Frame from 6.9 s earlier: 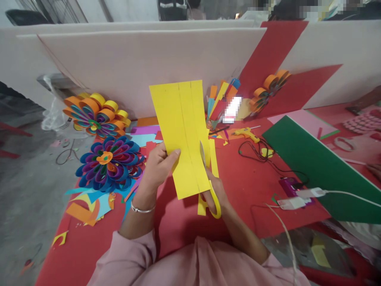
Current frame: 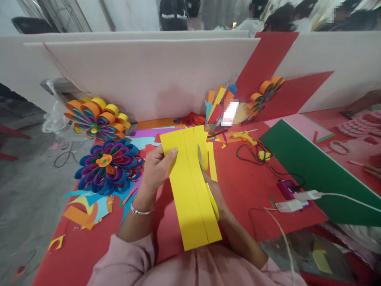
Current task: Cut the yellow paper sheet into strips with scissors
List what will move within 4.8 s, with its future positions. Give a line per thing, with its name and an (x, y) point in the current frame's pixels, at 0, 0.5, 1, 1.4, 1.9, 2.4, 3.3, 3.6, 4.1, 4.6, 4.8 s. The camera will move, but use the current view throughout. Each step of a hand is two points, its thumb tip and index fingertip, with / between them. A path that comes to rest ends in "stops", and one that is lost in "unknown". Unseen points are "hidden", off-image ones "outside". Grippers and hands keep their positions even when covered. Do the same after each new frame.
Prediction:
yellow paper sheet with pencil lines: (189, 187) (189, 185) (193, 190) (194, 191) (193, 190) (194, 193) (195, 192) (194, 192) (188, 175) (204, 137) (172, 118)
scissors with yellow and red handles: hidden (206, 181) (207, 177) (207, 174) (207, 173) (209, 169) (208, 167) (208, 166) (213, 168) (227, 159) (218, 176)
left hand: (178, 149)/(179, 148) (178, 149)/(179, 147) (182, 151)/(184, 149) (182, 151)/(183, 154) (182, 152)/(183, 156) (184, 154)/(186, 155) (187, 154)/(188, 155) (187, 154)/(186, 157) (178, 148)/(178, 147) (203, 164)/(200, 166) (182, 148)/(181, 152)

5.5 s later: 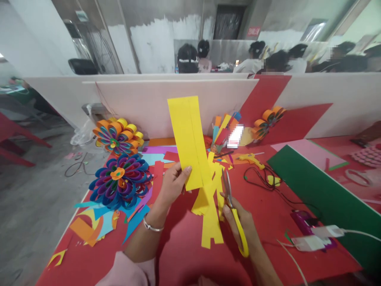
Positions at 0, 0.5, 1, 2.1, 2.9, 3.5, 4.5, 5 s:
yellow paper sheet with pencil lines: (189, 143) (196, 160) (179, 181) (199, 193) (195, 208) stops
scissors with yellow and red handles: (232, 211) (246, 207) stops
long wide red paper strip: (171, 156) (171, 156) (171, 156) (171, 156) (195, 158) (179, 136) (190, 236) (186, 243)
left hand: (195, 166)/(194, 168) (200, 178)/(196, 178) (180, 197)/(174, 205) (176, 204)/(178, 205) (187, 162)/(189, 156) (171, 136)/(170, 136) (185, 225)/(176, 228) (181, 240)/(175, 224)
right hand: (224, 205)/(221, 195) (246, 207)/(250, 200) (195, 226)/(193, 212) (202, 225)/(200, 214) (200, 228)/(194, 222) (200, 226)/(195, 222) (204, 227)/(200, 219) (202, 233)/(200, 221)

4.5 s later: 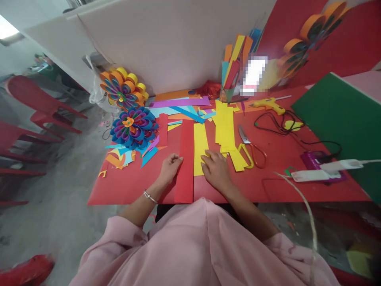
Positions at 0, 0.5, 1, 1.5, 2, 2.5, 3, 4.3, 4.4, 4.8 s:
long wide red paper strip: (186, 161) (184, 166) (180, 165) (176, 164) (176, 163) (164, 170) (180, 111) (185, 136) stops
left hand: (185, 158)/(179, 162) (182, 168)/(178, 160) (178, 168)/(176, 161) (175, 168)/(173, 161) (175, 168)/(173, 160) (167, 164)/(170, 155) (186, 133)/(183, 124) (188, 163)/(192, 153) stops
right hand: (203, 163)/(201, 158) (201, 167)/(201, 160) (196, 166)/(197, 159) (197, 166)/(196, 159) (197, 166)/(196, 159) (197, 168)/(197, 160) (200, 171)/(199, 164) stops

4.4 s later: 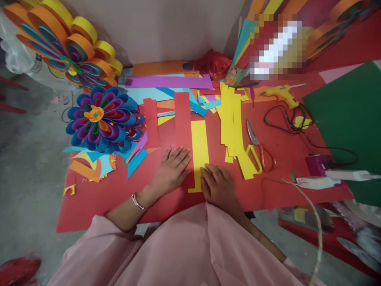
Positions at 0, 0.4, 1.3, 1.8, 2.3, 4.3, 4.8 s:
long wide red paper strip: (183, 138) (183, 139) (182, 130) stops
left hand: (188, 170)/(192, 157) (189, 171)/(191, 157) (188, 175)/(192, 163) (188, 176)/(192, 163) (188, 176)/(193, 163) outside unknown
right hand: (203, 179)/(200, 169) (203, 179)/(201, 169) (203, 179)/(200, 169) (203, 179)/(200, 169) (203, 179)/(200, 168) (217, 206)/(208, 194) unknown

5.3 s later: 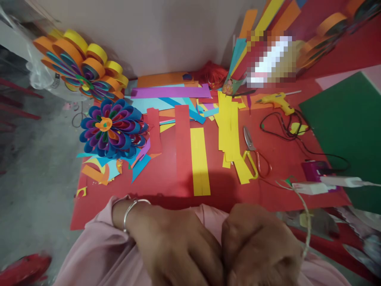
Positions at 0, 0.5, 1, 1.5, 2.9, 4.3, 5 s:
right hand: outside/(228, 285) (198, 164)/(195, 153) (198, 164)/(195, 152) (195, 167)/(194, 151) (192, 170)/(194, 151) stops

